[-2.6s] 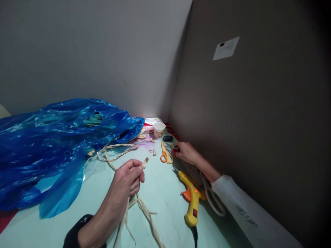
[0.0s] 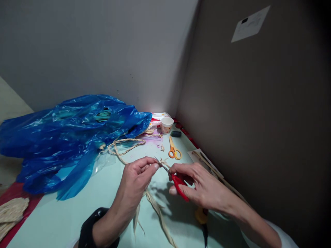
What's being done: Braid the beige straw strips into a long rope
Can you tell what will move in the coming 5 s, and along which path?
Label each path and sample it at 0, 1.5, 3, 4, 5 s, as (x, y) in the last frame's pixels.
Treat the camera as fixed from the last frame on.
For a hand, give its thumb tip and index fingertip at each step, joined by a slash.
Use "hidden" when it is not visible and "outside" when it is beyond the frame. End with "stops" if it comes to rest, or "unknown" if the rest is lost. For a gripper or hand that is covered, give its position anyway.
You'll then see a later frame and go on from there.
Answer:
small red-handled scissors: (175, 179) (143, 156) stops
braided beige straw rope: (121, 158) (121, 158) (121, 158) (143, 183) (144, 178)
beige straw strip: (139, 203) (111, 207) (182, 206) (149, 194) (159, 191)
left hand: (161, 163)/(160, 167) (134, 152)/(131, 149) (139, 178)/(142, 173) (142, 192)/(140, 195) (146, 180)/(144, 183)
right hand: (170, 189)/(180, 187) (180, 157)/(179, 162) (161, 179)/(162, 186) (154, 199)/(157, 204) (155, 199)/(164, 204)

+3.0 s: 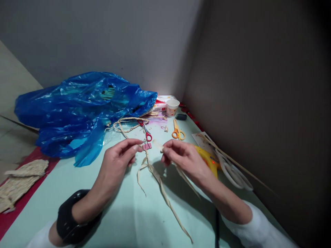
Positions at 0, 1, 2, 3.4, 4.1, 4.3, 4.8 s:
beige straw strip: (181, 172) (151, 165) (160, 163) (160, 166) (164, 160) (164, 161) (149, 179)
left hand: (142, 147)/(144, 144) (144, 163)/(142, 166) (149, 153)/(146, 155) (152, 161)/(149, 160) (152, 159)/(146, 165) (152, 160)/(149, 165) (149, 161)/(152, 165)
right hand: (162, 149)/(163, 155) (155, 169)/(158, 174) (156, 169)/(164, 173) (154, 171)/(164, 178) (161, 164)/(168, 171) (157, 167)/(162, 175) (158, 184)/(146, 181)

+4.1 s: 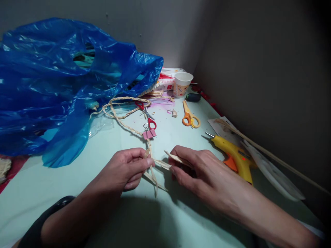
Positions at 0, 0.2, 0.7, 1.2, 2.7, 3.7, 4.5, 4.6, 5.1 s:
beige straw strip: (177, 159) (179, 163) (156, 189) (179, 157) (174, 206) (150, 180) (156, 200) (156, 200) (160, 199)
left hand: (159, 159)/(151, 166) (160, 159)/(155, 166) (155, 161)/(159, 166) (155, 159)/(156, 173) (156, 162)/(156, 171) (158, 162)/(155, 167) (153, 163)/(150, 159) (151, 163)/(145, 154) (147, 170)/(148, 175)
right hand: (173, 166)/(184, 176) (168, 172)/(178, 185) (171, 196)/(153, 192) (181, 166)/(186, 172) (173, 165)/(172, 169) (153, 186)/(154, 179) (156, 161)/(149, 175) (156, 161)/(150, 175) (155, 164)/(152, 172)

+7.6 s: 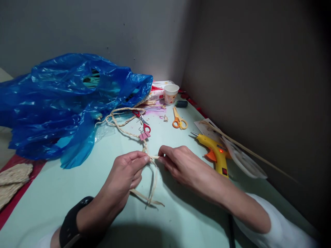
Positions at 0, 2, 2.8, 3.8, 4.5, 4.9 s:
wide beige straw strip: (246, 149) (246, 149) (201, 164) (167, 179) (170, 177) (158, 181)
left hand: (151, 156)/(150, 162) (151, 155)/(148, 161) (153, 155)/(149, 162) (151, 154)/(150, 163) (146, 165)/(144, 158) (151, 150)/(148, 149)

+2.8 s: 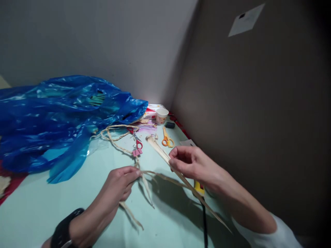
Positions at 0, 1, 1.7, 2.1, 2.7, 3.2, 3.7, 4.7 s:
large white-handled scissors: (208, 170) (208, 170) (208, 170) (208, 170) (209, 165) (206, 168) (210, 182) (179, 193)
wide beige straw strip: (181, 176) (156, 192) (158, 191) (148, 192) (129, 196) (132, 198) (126, 207) (141, 181)
left hand: (145, 170)/(141, 176) (143, 169)/(141, 178) (137, 179)/(136, 172) (145, 165)/(142, 164) (146, 168)/(142, 166) (150, 169)/(148, 176) (150, 170)/(149, 179) (153, 182)/(150, 187)
right hand: (171, 162)/(174, 166) (153, 175)/(154, 178) (155, 172)/(156, 176) (150, 189)/(153, 192) (209, 153)/(205, 156) (215, 174)/(211, 174) (217, 198)/(211, 171) (185, 200)/(169, 189)

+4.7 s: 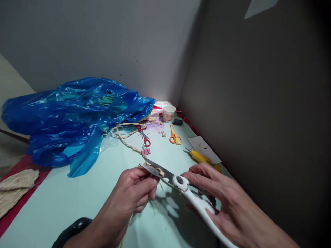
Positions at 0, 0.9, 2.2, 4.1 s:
large white-handled scissors: (189, 191) (208, 154) (203, 153) (203, 153)
wide beige straw strip: (150, 177) (134, 201) (160, 196) (155, 197)
left hand: (162, 179)/(159, 184) (156, 165)/(157, 169) (157, 168)/(152, 162) (146, 156)/(142, 153)
right hand: (195, 198)/(179, 186) (212, 158)/(211, 162) (153, 174)/(156, 176) (232, 135)/(224, 136)

